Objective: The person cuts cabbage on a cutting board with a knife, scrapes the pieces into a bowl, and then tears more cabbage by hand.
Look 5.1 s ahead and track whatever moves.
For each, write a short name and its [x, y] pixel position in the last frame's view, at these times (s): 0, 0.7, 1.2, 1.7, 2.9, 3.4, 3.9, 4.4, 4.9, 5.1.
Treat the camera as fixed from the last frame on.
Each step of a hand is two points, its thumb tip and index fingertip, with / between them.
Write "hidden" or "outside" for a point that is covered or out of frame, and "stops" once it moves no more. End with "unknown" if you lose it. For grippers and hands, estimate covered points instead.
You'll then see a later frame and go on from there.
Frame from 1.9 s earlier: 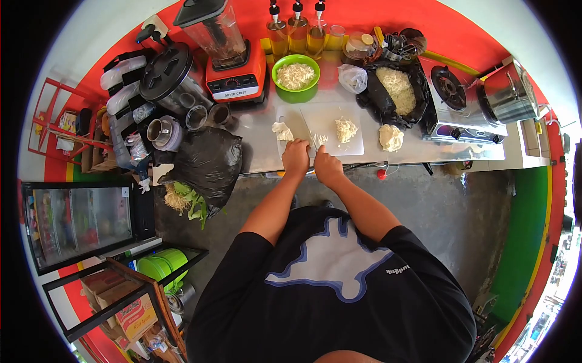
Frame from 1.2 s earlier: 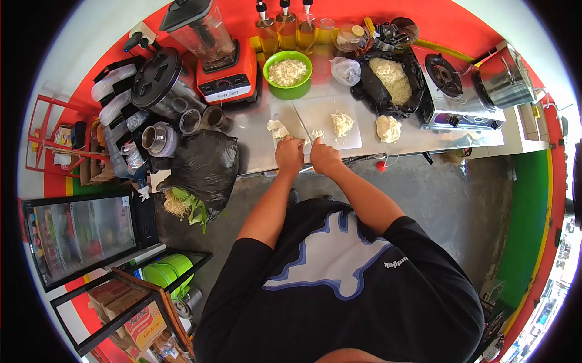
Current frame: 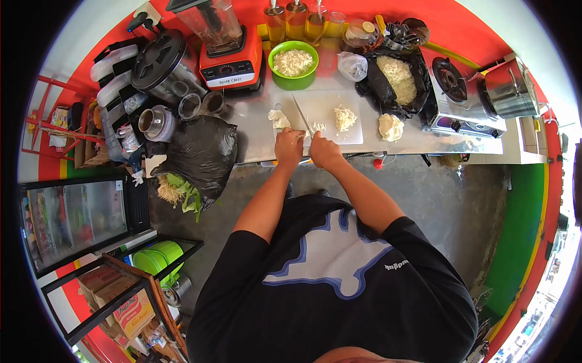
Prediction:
kitchen knife: [305, 119] [302, 120] [301, 120] [302, 123] [318, 122] [324, 124] stops
left hand: [303, 136]/[304, 131] [303, 134]/[301, 127] [302, 136]/[300, 129] [302, 135]/[299, 129] [304, 135]/[301, 130] [316, 142]/[320, 132] [317, 142]/[320, 137] [320, 137]/[318, 137] stops
right hand: [317, 148]/[320, 138] [315, 149]/[318, 141] [316, 149]/[319, 141] [317, 154]/[319, 145] [329, 150]/[332, 144] [335, 150]/[339, 144] [334, 154]/[339, 146] stops

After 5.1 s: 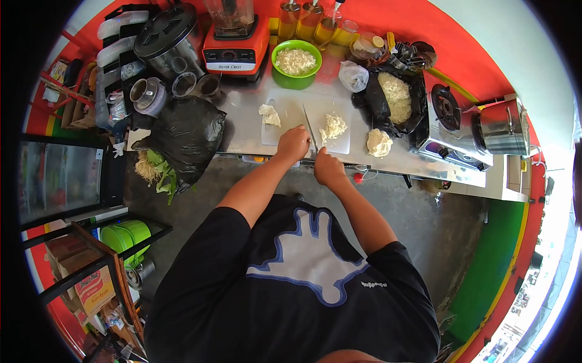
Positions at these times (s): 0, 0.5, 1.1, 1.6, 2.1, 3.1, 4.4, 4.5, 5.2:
right hand: [321, 164]/[325, 154] [319, 162]/[323, 153] [320, 160]/[324, 149] [319, 162]/[322, 151] [318, 157]/[322, 151] [314, 153]/[318, 149] [315, 163]/[320, 153] [318, 161]/[323, 152] [306, 162]/[310, 156]

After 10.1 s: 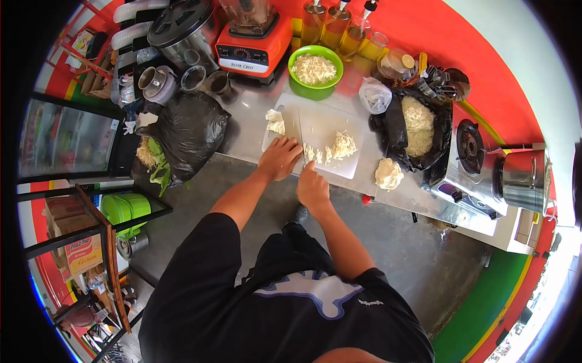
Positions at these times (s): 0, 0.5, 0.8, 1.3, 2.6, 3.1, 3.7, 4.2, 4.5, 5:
kitchen knife: [302, 140] [301, 135] [303, 144] [301, 137] [300, 139] [299, 138] [332, 145] [324, 152] [325, 145] [313, 134]
small cabbage wedge: [275, 122] [275, 122] [275, 122] [275, 122] [275, 122] [275, 122] [275, 122] [277, 122] [303, 146] [304, 141]
left hand: [298, 154]/[298, 149] [298, 153]/[296, 149] [298, 153]/[297, 150] [297, 152]/[295, 149] [296, 151]/[295, 150] [295, 152]/[294, 150] [293, 156]/[292, 154] [276, 133]/[275, 118] [298, 148]/[302, 141] [299, 143]/[306, 138]
right hand: [304, 177]/[312, 169] [305, 171]/[313, 162] [307, 182]/[314, 172] [303, 177]/[311, 167] [301, 179]/[309, 170] [298, 177]/[308, 169] [332, 178]/[340, 172] [321, 182]/[332, 173] [319, 176]/[329, 170] [305, 166]/[315, 164]

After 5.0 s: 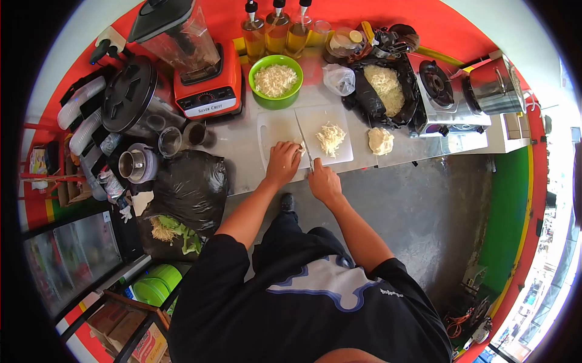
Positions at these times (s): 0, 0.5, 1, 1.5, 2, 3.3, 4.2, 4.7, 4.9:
kitchen knife: [304, 139] [307, 140] [301, 148] [301, 151] [300, 138] [309, 139] [307, 143] [308, 147] [305, 140]
small cabbage wedge: [299, 149] [299, 145] [295, 147] [297, 152] [286, 151] [282, 144] stops
left hand: [297, 153]/[300, 146] [298, 155]/[299, 143] [296, 154]/[296, 143] [293, 156]/[295, 146] [283, 152]/[286, 145] [297, 162]/[308, 153] [301, 157]/[304, 152] stops
right hand: [311, 170]/[318, 163] [311, 173]/[318, 166] [306, 179]/[311, 172] [306, 185]/[312, 179] [308, 172]/[314, 164] [322, 170]/[325, 162] [317, 174]/[321, 166] [316, 179]/[320, 174] [316, 170]/[320, 164]

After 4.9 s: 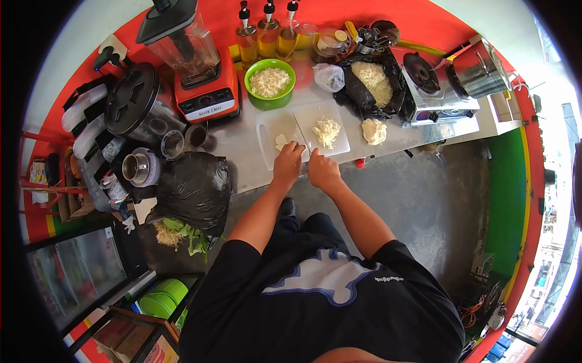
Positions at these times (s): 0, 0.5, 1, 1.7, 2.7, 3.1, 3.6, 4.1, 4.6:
left hand: [300, 152]/[303, 146] [300, 151]/[303, 148] [300, 152]/[303, 148] [297, 155]/[300, 148] [299, 153]/[300, 147] [299, 156]/[300, 152] [295, 166]/[300, 152] stops

